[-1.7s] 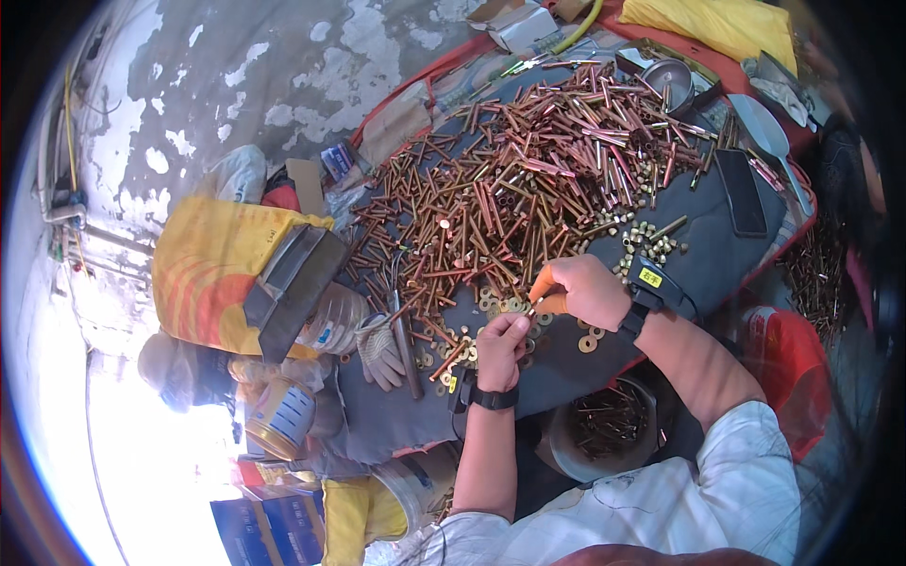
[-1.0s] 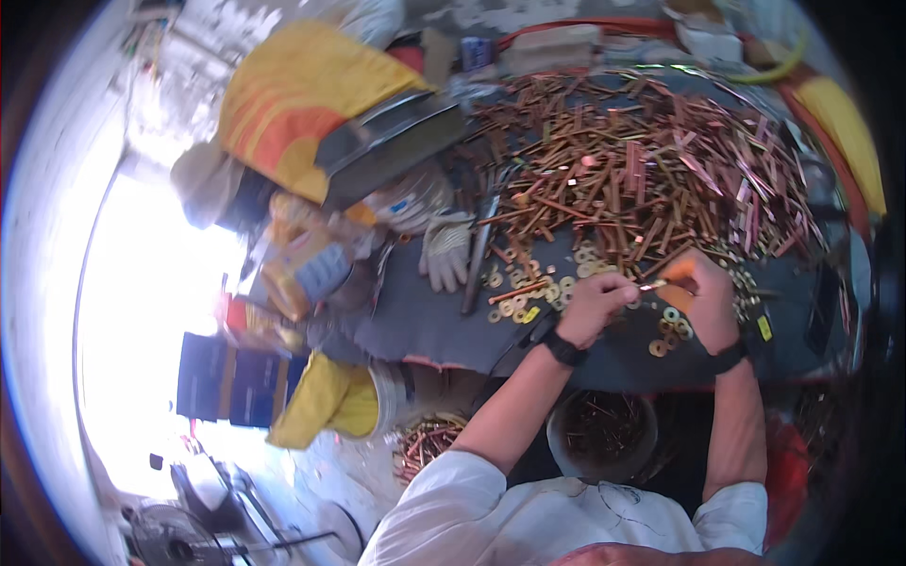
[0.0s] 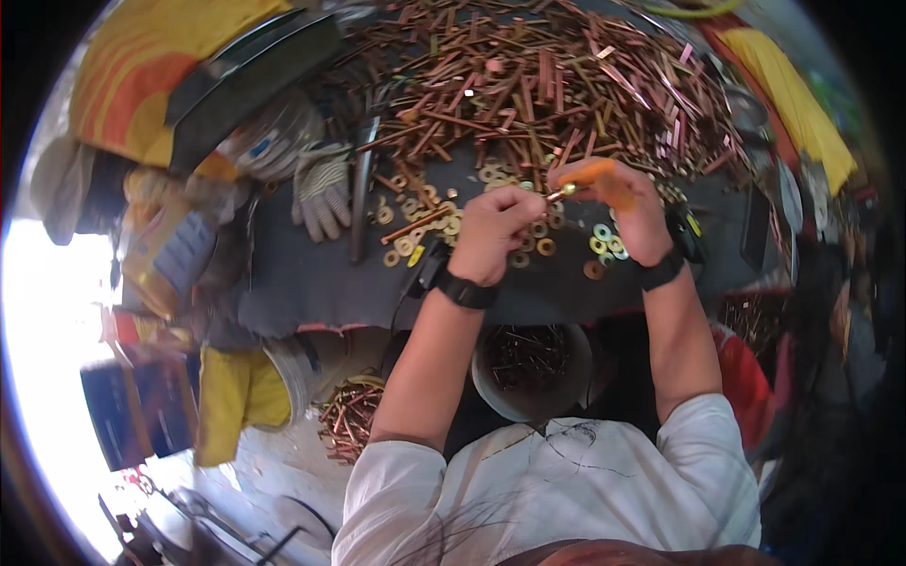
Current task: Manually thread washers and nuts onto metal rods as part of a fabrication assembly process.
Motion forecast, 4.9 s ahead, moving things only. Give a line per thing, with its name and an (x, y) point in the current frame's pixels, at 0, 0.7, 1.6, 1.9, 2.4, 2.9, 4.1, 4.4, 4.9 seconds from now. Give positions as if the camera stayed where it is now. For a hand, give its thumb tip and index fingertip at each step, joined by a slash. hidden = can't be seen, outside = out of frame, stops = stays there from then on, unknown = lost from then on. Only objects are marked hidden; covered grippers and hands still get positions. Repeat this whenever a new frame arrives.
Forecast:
copper-coloured threaded bolt: hidden (432, 216) (566, 190) (578, 185) (569, 169) (572, 172) (598, 190) (590, 189) (595, 201)
flat brass washer: hidden hidden hidden (573, 188) (563, 176) (557, 176) hidden hidden hidden
pinkish metal sleeve: hidden hidden hidden hidden (661, 143) (626, 164) (604, 188) (594, 188) (599, 200)
left hand: (538, 203)/(538, 210) (428, 227)/(416, 211) (556, 199)/(559, 192) (563, 193)/(569, 188) (547, 178)/(554, 174) (545, 182)/(549, 173) (584, 198)/(585, 194) (575, 194)/(575, 193) (580, 201)/(579, 209)
right hand: (608, 170)/(567, 167) (569, 222)/(575, 206) (595, 188)/(584, 172) (675, 159)/(686, 168) (652, 164)/(644, 154) (652, 175)/(656, 157) (648, 191)/(644, 182) (649, 213)/(654, 204) (624, 206)/(628, 187)

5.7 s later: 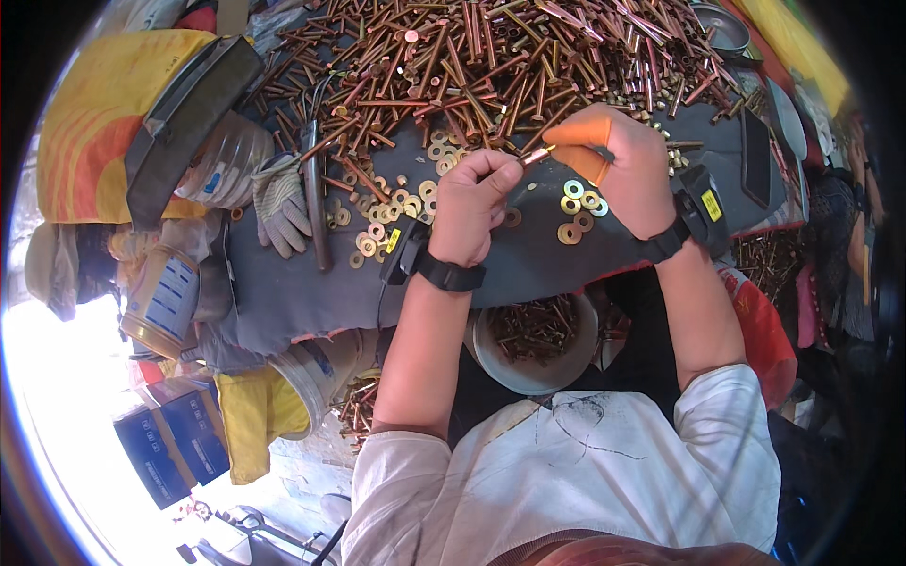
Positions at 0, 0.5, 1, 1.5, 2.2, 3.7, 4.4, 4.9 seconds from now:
copper-coloured threaded bolt: (532, 157) (526, 160) (511, 163) (512, 160) (435, 137) (507, 165) (516, 171) (516, 168)
pinkish metal sleeve: (535, 156) (528, 158) (514, 161) (515, 158) (437, 135) (510, 164) (517, 171) (518, 168)
left hand: (510, 167)/(510, 168) (508, 168)/(510, 173) (495, 168)/(496, 171) (494, 172)/(493, 173) (421, 156)/(427, 158) (489, 174)/(488, 173) (495, 182)/(497, 186) (494, 179)/(499, 186)
right hand: (561, 150)/(560, 128) (561, 155)/(551, 138) (544, 153)/(534, 140) (540, 147)/(539, 137) (538, 166)/(531, 146) (538, 154)/(532, 140) (539, 160)/(534, 143) (539, 164)/(535, 144)

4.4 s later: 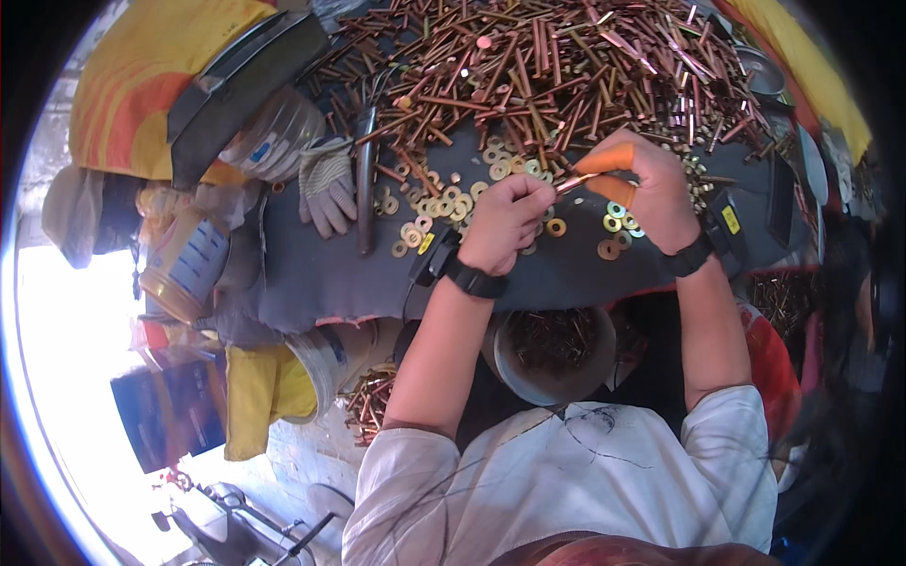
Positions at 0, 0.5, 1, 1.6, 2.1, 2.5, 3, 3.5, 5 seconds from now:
copper-coloured threaded bolt: (569, 184) (569, 182) (566, 187) (563, 175) (565, 181) (564, 185) (545, 176) hidden hidden
pinkish metal sleeve: (571, 184) (571, 182) (567, 187) (564, 175) (566, 179) (566, 183) (545, 176) hidden hidden
small brass nut: (592, 175) (594, 174) (589, 177) (585, 166) (586, 172) (585, 177) (563, 166) hidden hidden
copper-coloured threaded bolt: hidden hidden hidden hidden hidden hidden hidden (411, 163) (548, 143)
left hand: (549, 191)/(550, 196) (548, 189)/(551, 196) (547, 194)/(546, 198) (540, 181)/(538, 181) (543, 187)/(543, 188) (540, 188)/(539, 188) (525, 188)/(534, 188) (437, 174)/(413, 157) (515, 144)/(518, 136)
right hand: (594, 176)/(592, 161) (594, 180)/(592, 162) (589, 181)/(587, 166) (591, 167)/(592, 158) (589, 181)/(586, 157) (588, 170)/(579, 152) (672, 126)/(568, 144) (670, 121)/(652, 122) (676, 112)/(679, 97)

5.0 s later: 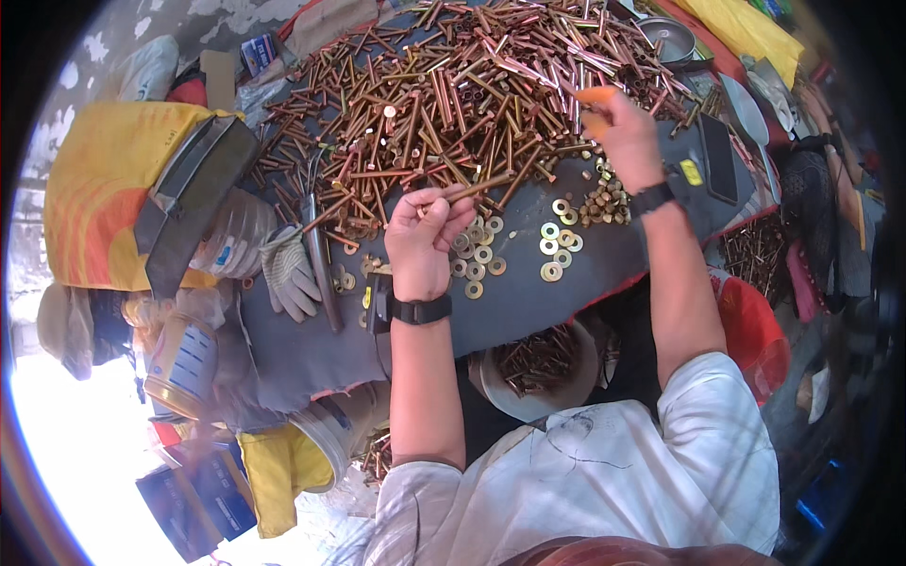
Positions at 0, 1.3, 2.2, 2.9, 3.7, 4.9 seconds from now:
copper-coloured threaded bolt: (467, 191) (507, 194) (478, 207) (496, 207) (503, 204) (491, 213)
pinkish metal sleeve: hidden (512, 190) (480, 205) (497, 206) (505, 204) (492, 213)
left hand: (438, 200)/(438, 193) (486, 205)/(492, 206) (463, 216)/(465, 223) (485, 215)/(482, 217) (481, 216)/(481, 222) (471, 225)/(469, 233)
right hand: (586, 117)/(585, 100) (576, 157)/(572, 150) (531, 185)/(532, 170) (521, 195)/(534, 186) (524, 203)/(519, 187) (511, 205)/(507, 186)

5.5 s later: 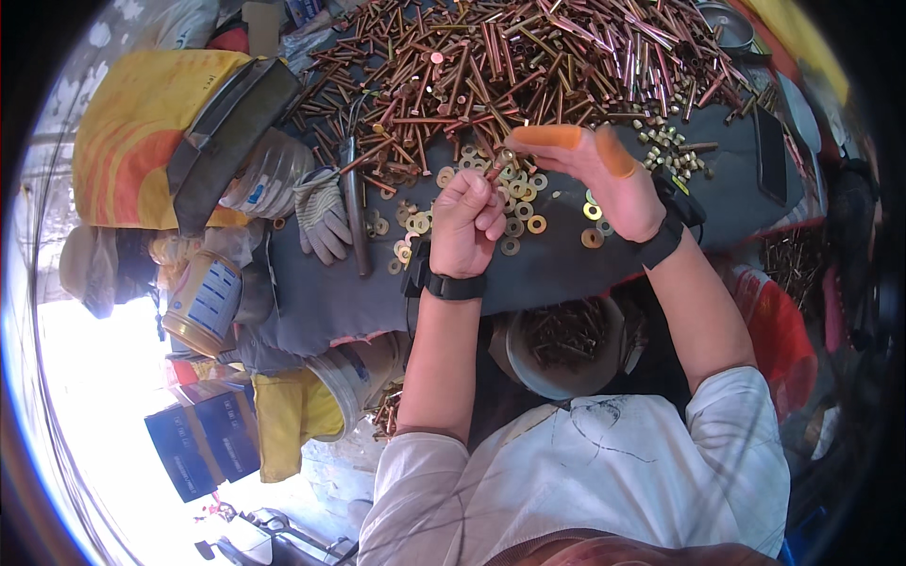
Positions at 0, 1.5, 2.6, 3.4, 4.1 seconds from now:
copper-coloured threaded bolt: hidden (519, 161) (544, 148) (560, 162) (548, 157)
flat brass washer: hidden (554, 141) (531, 158) hidden hidden
pinkish metal sleeve: hidden hidden (615, 108) (564, 160) (550, 156)
left hand: (477, 178)/(481, 186) (488, 165)/(501, 160) (522, 159)/(526, 162) (542, 166)/(546, 172) (528, 164)/(531, 170)
right hand: (618, 111)/(531, 138) (561, 134)/(552, 122) (643, 92)/(638, 88) (646, 136)/(651, 125) (582, 155)/(575, 129)

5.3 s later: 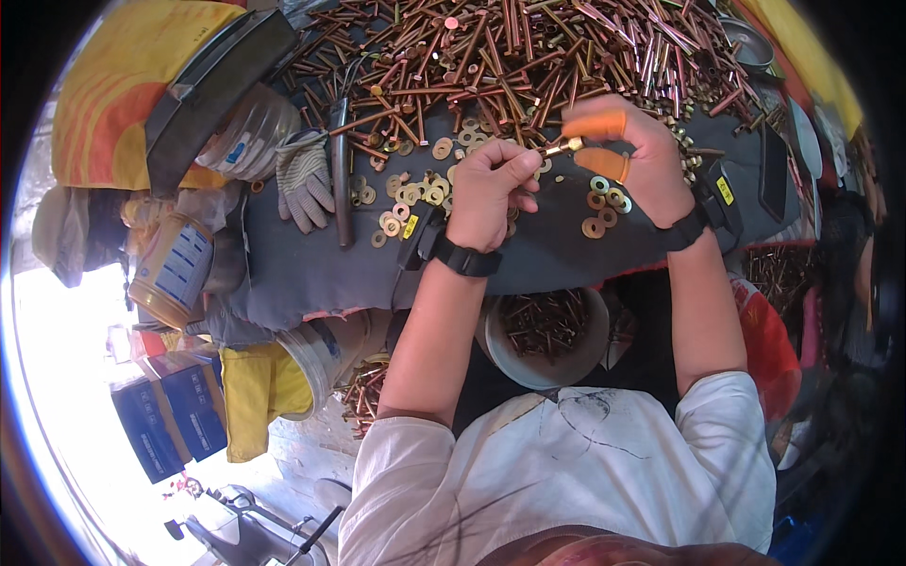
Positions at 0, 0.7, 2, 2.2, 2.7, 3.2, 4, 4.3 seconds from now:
copper-coloured threaded bolt: (552, 149) (538, 163) hidden hidden hidden hidden hidden hidden
pinkish metal sleeve: (553, 149) (540, 162) hidden hidden hidden hidden hidden hidden
small brass nut: (575, 143) (557, 158) hidden hidden hidden hidden hidden hidden
copper-coloured threaded bolt: hidden hidden (537, 148) (537, 146) (560, 140) (585, 141) (592, 145) (583, 145)
flat brass washer: hidden hidden (588, 115) (575, 123) (561, 140) (567, 149) hidden hidden
golden metal sleeve: hidden hidden hidden hidden hidden (660, 110) (596, 143) (586, 145)
left hand: (534, 153)/(533, 159) (515, 160)/(515, 168) (507, 149)/(519, 168) (514, 143)/(527, 162) (535, 146)/(546, 154) (557, 145)/(558, 157) (569, 148)/(579, 151) (561, 150)/(566, 159)
right hand: (582, 153)/(580, 129) (633, 126)/(543, 145) (597, 121)/(583, 102) (585, 127)/(573, 110) (662, 132)/(670, 119) (672, 108)/(663, 102) (631, 166)/(629, 148) (626, 155)/(624, 140)

